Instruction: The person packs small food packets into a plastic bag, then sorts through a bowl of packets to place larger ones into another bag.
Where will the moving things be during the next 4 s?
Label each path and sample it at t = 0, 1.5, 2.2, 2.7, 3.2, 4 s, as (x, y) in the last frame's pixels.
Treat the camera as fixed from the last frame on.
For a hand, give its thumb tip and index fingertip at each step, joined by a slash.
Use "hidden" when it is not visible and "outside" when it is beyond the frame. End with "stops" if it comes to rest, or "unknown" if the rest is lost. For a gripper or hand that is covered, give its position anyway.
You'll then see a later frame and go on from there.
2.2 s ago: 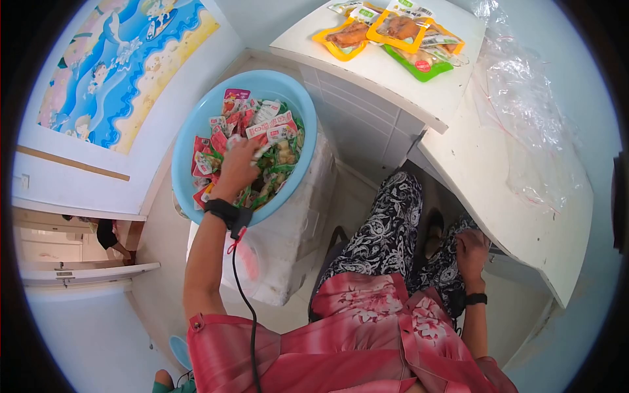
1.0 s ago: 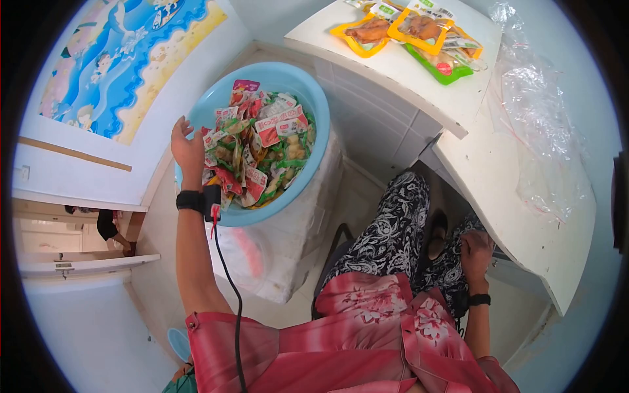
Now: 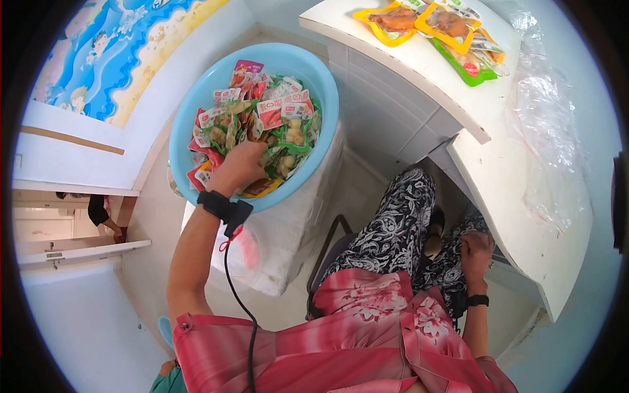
yellow chicken snack packet: hidden hidden (255, 131) (504, 229) (553, 261) (550, 258)
clear zip bag with red seal: hidden hidden hidden (512, 152) (512, 152) (519, 170)
left hand: (260, 169)/(262, 154) (268, 184)/(274, 181) (235, 132)/(234, 133) (519, 224)/(517, 217) (565, 222)/(566, 211) (550, 152)/(542, 147)
right hand: (466, 242)/(464, 239) (467, 244)/(466, 240) (468, 246)/(468, 240) (498, 306)/(506, 298) (562, 279)/(571, 273) (560, 275)/(567, 270)

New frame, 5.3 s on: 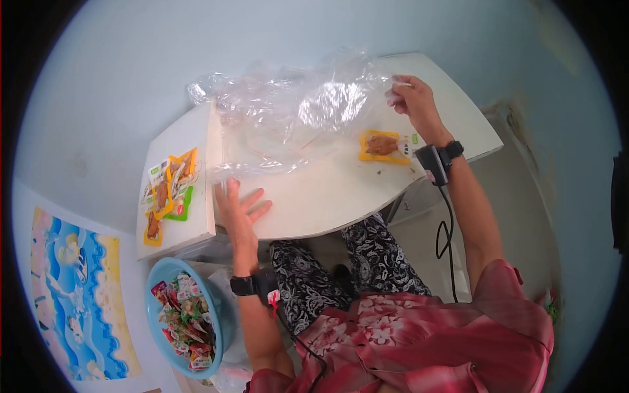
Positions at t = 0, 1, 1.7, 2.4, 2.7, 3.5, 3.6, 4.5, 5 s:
clear zip bag with red seal: (263, 162) (272, 199) (312, 227) (308, 220) (293, 214) (301, 227) (303, 226) (295, 232) (294, 232)
clear zip bag with red seal: (344, 101) (365, 118) stops
left hand: (231, 182)/(225, 180) (221, 221)/(230, 207) (273, 239)/(272, 227) (235, 202)/(227, 191) (330, 202)/(329, 204) (324, 220)/(318, 224) (327, 222)/(319, 224) (319, 236)/(309, 240) (314, 247)/(303, 246)
right hand: (396, 84)/(392, 80) (313, 200)/(321, 189) (355, 201)/(356, 199) (373, 202)/(375, 199) (348, 221)/(351, 217) (331, 231)/(332, 230) (331, 229)/(334, 230) (318, 231)/(317, 233) (316, 236)/(315, 238)

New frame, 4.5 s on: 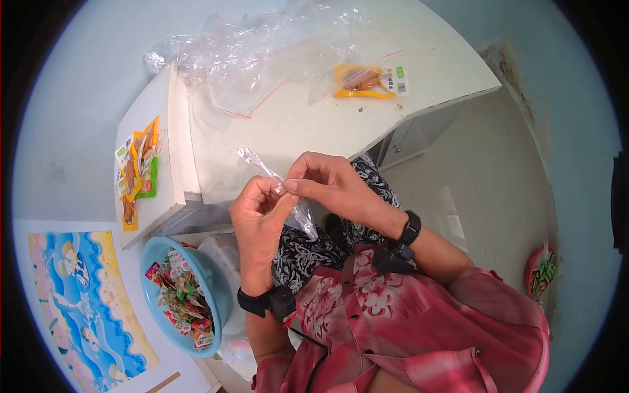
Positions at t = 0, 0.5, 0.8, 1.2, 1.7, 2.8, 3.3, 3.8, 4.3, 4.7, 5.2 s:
yellow chicken snack packet: (370, 82) (370, 82) (370, 82) (370, 82) (370, 82) (370, 82) (368, 85) (383, 122) (344, 128) (325, 128) (307, 130)
clear zip bag with red seal: (273, 187) (270, 187) (277, 183) (264, 192) (253, 158) (237, 143) (243, 141) (241, 142) (245, 142) (239, 149) (237, 146)
clear zip bag with red seal: (341, 54) (341, 54) (341, 54) (341, 54) (341, 54) (341, 54) (341, 54) (337, 87) (333, 94) (334, 108) (347, 110)
left hand: (294, 189)/(282, 195) (289, 203)/(276, 203) (245, 196)/(249, 197) (233, 185)/(235, 185) (257, 161)/(256, 152) (251, 156)/(247, 148) (277, 169)/(261, 158) (267, 158)/(259, 149) (279, 152)/(273, 140) (270, 155)/(262, 136) (265, 150)/(257, 128)
right hand: (291, 184)/(291, 187) (290, 190)/(290, 193) (302, 171)/(303, 173) (296, 171)/(299, 171) (288, 174)/(276, 167) (341, 119)/(339, 111) (387, 89)/(406, 81) (417, 117)/(408, 89) (389, 123)/(376, 91) (364, 121)/(352, 100) (340, 121)/(331, 111)

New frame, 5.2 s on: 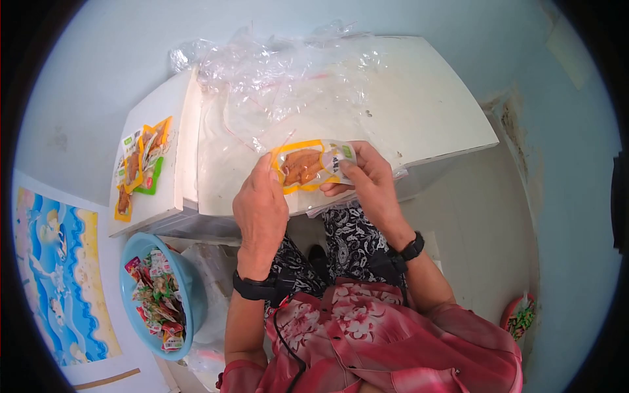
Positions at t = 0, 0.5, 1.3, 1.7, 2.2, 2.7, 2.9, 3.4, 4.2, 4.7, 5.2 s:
yellow chicken snack packet: (313, 164) (261, 181) (232, 199) (228, 199) (229, 201) (231, 201) (239, 191) (236, 193) (239, 190) (247, 188) (231, 199)
yellow chicken snack packet: (133, 162) (133, 162) (133, 162) (133, 162) (133, 162) (133, 162) (133, 162) (133, 162) (144, 153) (136, 128) (325, 144)
clear zip bag with red seal: (246, 167) (252, 185) (238, 193) (239, 185) (238, 181) (237, 185) (246, 182) (244, 187) (247, 186) (260, 182) (244, 186)
clear zip bag with red seal: (352, 152) (350, 151) (342, 154) (336, 145) (313, 74) (265, 60) hidden hidden hidden hidden (308, 68)
left hand: (271, 176)/(267, 154) (299, 184)/(308, 164) (280, 180)/(273, 157) (269, 182)/(262, 161) (276, 178)/(268, 157) (275, 172)/(266, 153) (279, 171)/(270, 153) (275, 173)/(266, 162) (283, 173)/(271, 167) (287, 170)/(284, 155) (278, 165)/(270, 153)
right hand: (345, 162)/(337, 150) (300, 176)/(289, 176) (268, 178)/(258, 174) (303, 173)/(293, 161) (295, 111)/(286, 98) (260, 86)/(262, 86) (181, 107)/(179, 102) (135, 180)/(111, 153) (141, 148)/(137, 135) (133, 99)/(132, 88) (351, 136)/(342, 117)

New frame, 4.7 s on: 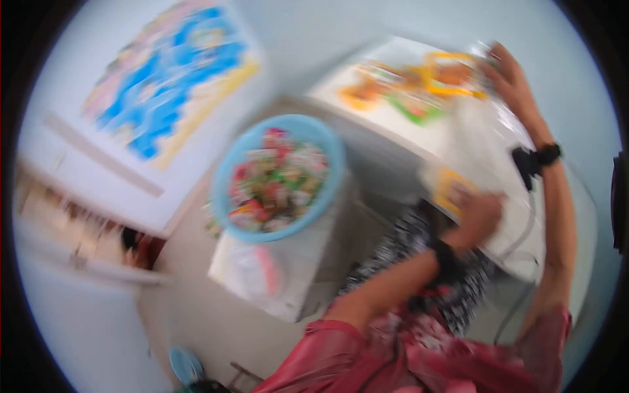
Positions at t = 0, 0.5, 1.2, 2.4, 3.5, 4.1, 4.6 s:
yellow chicken snack packet: (454, 193) (452, 191) (454, 195) (472, 188) (472, 188) (486, 205) (474, 215)
yellow chicken snack packet: (456, 75) (538, 228) (524, 207) (492, 180) (492, 173) (497, 182) (496, 187)
clear zip bag with red seal: (468, 199) (480, 197) (480, 200) (502, 199) (497, 194) (497, 200) (489, 205)
left hand: (492, 213)/(498, 202) (502, 208)/(503, 196) (514, 206)/(517, 192) (510, 220)/(518, 193) (463, 201)/(468, 187) (470, 190)/(469, 168) (473, 186)/(474, 166)
right hand: (482, 62)/(482, 53) (553, 240)/(557, 225) (540, 213)/(541, 199) (503, 205)/(512, 175) (506, 195)/(514, 184) (503, 207)/(510, 188) (495, 213)/(503, 189)

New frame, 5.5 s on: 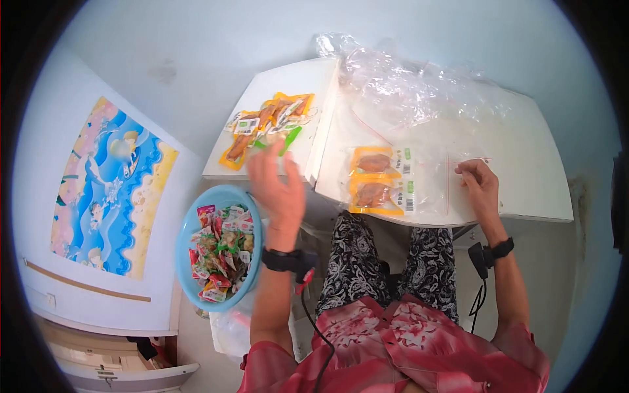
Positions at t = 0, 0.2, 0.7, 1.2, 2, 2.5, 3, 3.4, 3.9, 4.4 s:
yellow chicken snack packet: (240, 142) (241, 138) (226, 149) (426, 232) (464, 180) (402, 164) (389, 159) (382, 155) stops
clear zip bag with red seal: (401, 181) (402, 179) (409, 182) (409, 182) (409, 176) (401, 178) (398, 174) (392, 171) (401, 173) (401, 174)
left hand: (285, 156)/(279, 142) (238, 150)/(217, 140) (233, 165)/(215, 148) (416, 246)/(418, 203) (438, 189)/(435, 189) (439, 191)/(438, 191) (416, 198)/(411, 186) (398, 208)/(394, 196) (292, 148)/(286, 138) (265, 119)/(255, 113)
right hand: (465, 172)/(460, 169) (466, 171)/(461, 170) (483, 169)/(481, 162) (452, 225)/(445, 224) (481, 186)/(477, 185) (425, 169)/(420, 171) (410, 177)/(410, 150) (411, 166)/(421, 159) (453, 176)/(456, 176) (459, 173)/(461, 175)

